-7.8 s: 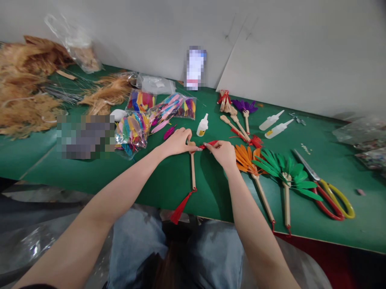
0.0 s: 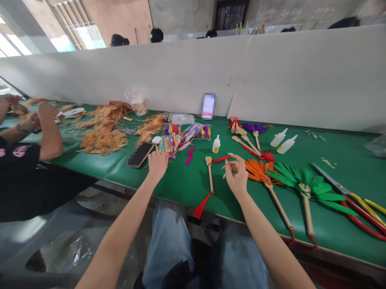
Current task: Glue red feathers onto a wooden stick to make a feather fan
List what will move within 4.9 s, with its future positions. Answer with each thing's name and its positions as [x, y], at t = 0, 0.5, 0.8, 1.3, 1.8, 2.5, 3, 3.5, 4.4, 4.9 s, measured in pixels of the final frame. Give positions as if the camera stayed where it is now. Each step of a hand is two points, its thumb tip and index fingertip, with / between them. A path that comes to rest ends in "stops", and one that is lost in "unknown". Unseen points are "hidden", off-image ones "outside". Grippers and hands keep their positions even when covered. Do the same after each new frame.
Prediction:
clear bag of multicolored feathers: [168, 144] [170, 144] [170, 122] [173, 132] [175, 133] [167, 159] stops
left hand: [168, 156]/[165, 157] [166, 152]/[164, 155] [167, 130]/[164, 133] [163, 137]/[163, 140] [173, 133]/[172, 136] [169, 181]/[175, 182] [166, 182]/[165, 181] [164, 171]/[161, 173] [157, 172]/[157, 173] [148, 197]/[145, 200]
right hand: [226, 164]/[230, 156] [225, 164]/[227, 158] [225, 164]/[227, 157] [225, 164]/[226, 158] [226, 164]/[227, 159] [222, 166]/[224, 162] [221, 169]/[221, 165] [222, 169]/[222, 165] [223, 169]/[223, 165] [210, 180]/[209, 180]

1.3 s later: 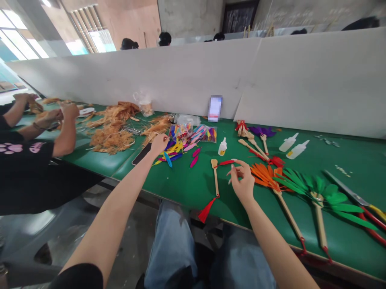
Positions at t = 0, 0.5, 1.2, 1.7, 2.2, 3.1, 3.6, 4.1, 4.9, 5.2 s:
red feather: hidden hidden hidden hidden hidden hidden [169, 180] [230, 157] [237, 148] [239, 151]
clear bag of multicolored feathers: [179, 133] [181, 134] [173, 160] stops
left hand: [168, 138]/[169, 140] [179, 134]/[178, 137] [174, 181]/[180, 183] [171, 183]/[170, 182] [169, 172]/[166, 174] [162, 172]/[162, 174] [154, 197]/[150, 200] [215, 172]/[211, 175] [223, 158]/[222, 164] [213, 147]/[212, 155]
right hand: [232, 167]/[233, 161] [233, 167]/[234, 163] [229, 169]/[231, 165] [227, 172]/[228, 168] [228, 172]/[229, 168] [230, 172]/[229, 168] [217, 183]/[215, 183] [219, 158]/[215, 164] [232, 147]/[230, 151] [236, 150]/[237, 154]

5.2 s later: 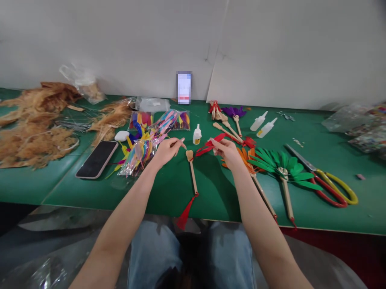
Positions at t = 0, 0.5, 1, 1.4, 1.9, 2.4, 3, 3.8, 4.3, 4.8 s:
red feather: [215, 140] [203, 144] [203, 146] [201, 146] [201, 145] [200, 148] [203, 149] [204, 150] [204, 150] [204, 145]
left hand: [185, 140]/[186, 150] [186, 142]/[185, 152] [188, 145]/[189, 152] [190, 148]/[188, 153] [192, 152]/[190, 147] [195, 155]/[191, 149] [196, 155]/[191, 148] [195, 154]/[192, 150] [205, 155]/[198, 150] [201, 151]/[196, 153]
right hand: [211, 140]/[212, 144] [200, 141]/[205, 148] [201, 141]/[206, 148] [201, 141]/[206, 148] [201, 140]/[202, 146] [202, 142]/[203, 143] [206, 138]/[209, 143] [207, 139]/[211, 145] [220, 132]/[218, 134] [222, 132]/[220, 133]

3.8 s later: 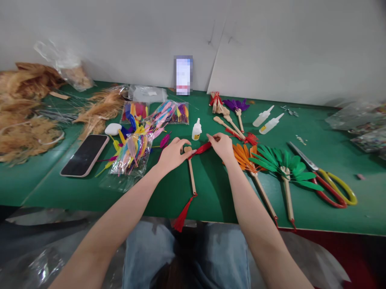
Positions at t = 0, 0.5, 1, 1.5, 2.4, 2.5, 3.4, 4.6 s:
red feather: [203, 147] [203, 147] [203, 142] [196, 140] [184, 130] [184, 130] [185, 131] [198, 134]
small glue bottle with yellow label: [197, 130] [197, 130] [197, 130] [197, 130] [197, 130] [197, 130] [196, 128] [210, 121]
left hand: [194, 151]/[190, 146] [204, 152]/[197, 147] [200, 148]/[195, 150] [195, 143]/[189, 146] [191, 139]/[182, 145] [190, 137]/[180, 144] [190, 136]/[183, 144] [199, 138]/[195, 144]
right hand: [207, 135]/[211, 141] [221, 127]/[219, 130] [224, 128]/[221, 128] [217, 127]/[214, 135] [205, 138]/[206, 146] [208, 136]/[208, 141] [193, 136]/[197, 131] [212, 146]/[209, 148]

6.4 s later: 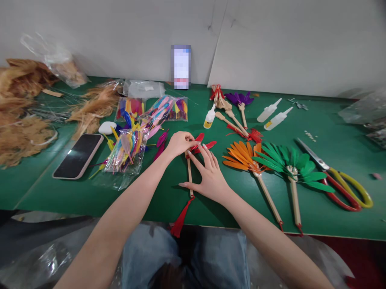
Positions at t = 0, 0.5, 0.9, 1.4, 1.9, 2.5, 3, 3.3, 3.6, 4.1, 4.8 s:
wooden stick with red tassel: [189, 173] [190, 172] [190, 172] [190, 172] [186, 169] [179, 195] [178, 197] [178, 197] [178, 195] [176, 194] [175, 193]
red feather: [207, 146] [207, 146] [207, 146] [207, 146] [207, 146] [207, 146] [207, 146] [191, 166] [198, 167] [195, 169] [194, 170]
red feather: [198, 140] [197, 140] [197, 141] [184, 159] [184, 159] [184, 159] [184, 159] [184, 159] [192, 160] stops
left hand: [200, 142]/[194, 145] [200, 142]/[194, 145] [196, 133]/[193, 138] [185, 127]/[186, 131] [180, 143]/[181, 139] [184, 234]/[191, 236] [172, 221]/[168, 241] [188, 208]/[171, 184] [183, 209]/[172, 185] [189, 207]/[179, 179] [193, 204]/[183, 176]
right hand: [182, 184]/[189, 153] [181, 184]/[187, 153] [182, 184]/[187, 153] [187, 176]/[197, 144] [172, 221]/[174, 186] [180, 239]/[175, 209] [203, 178]/[197, 160] [200, 171]/[194, 160] [204, 170]/[200, 158] [205, 171]/[202, 167] [204, 180]/[197, 164]

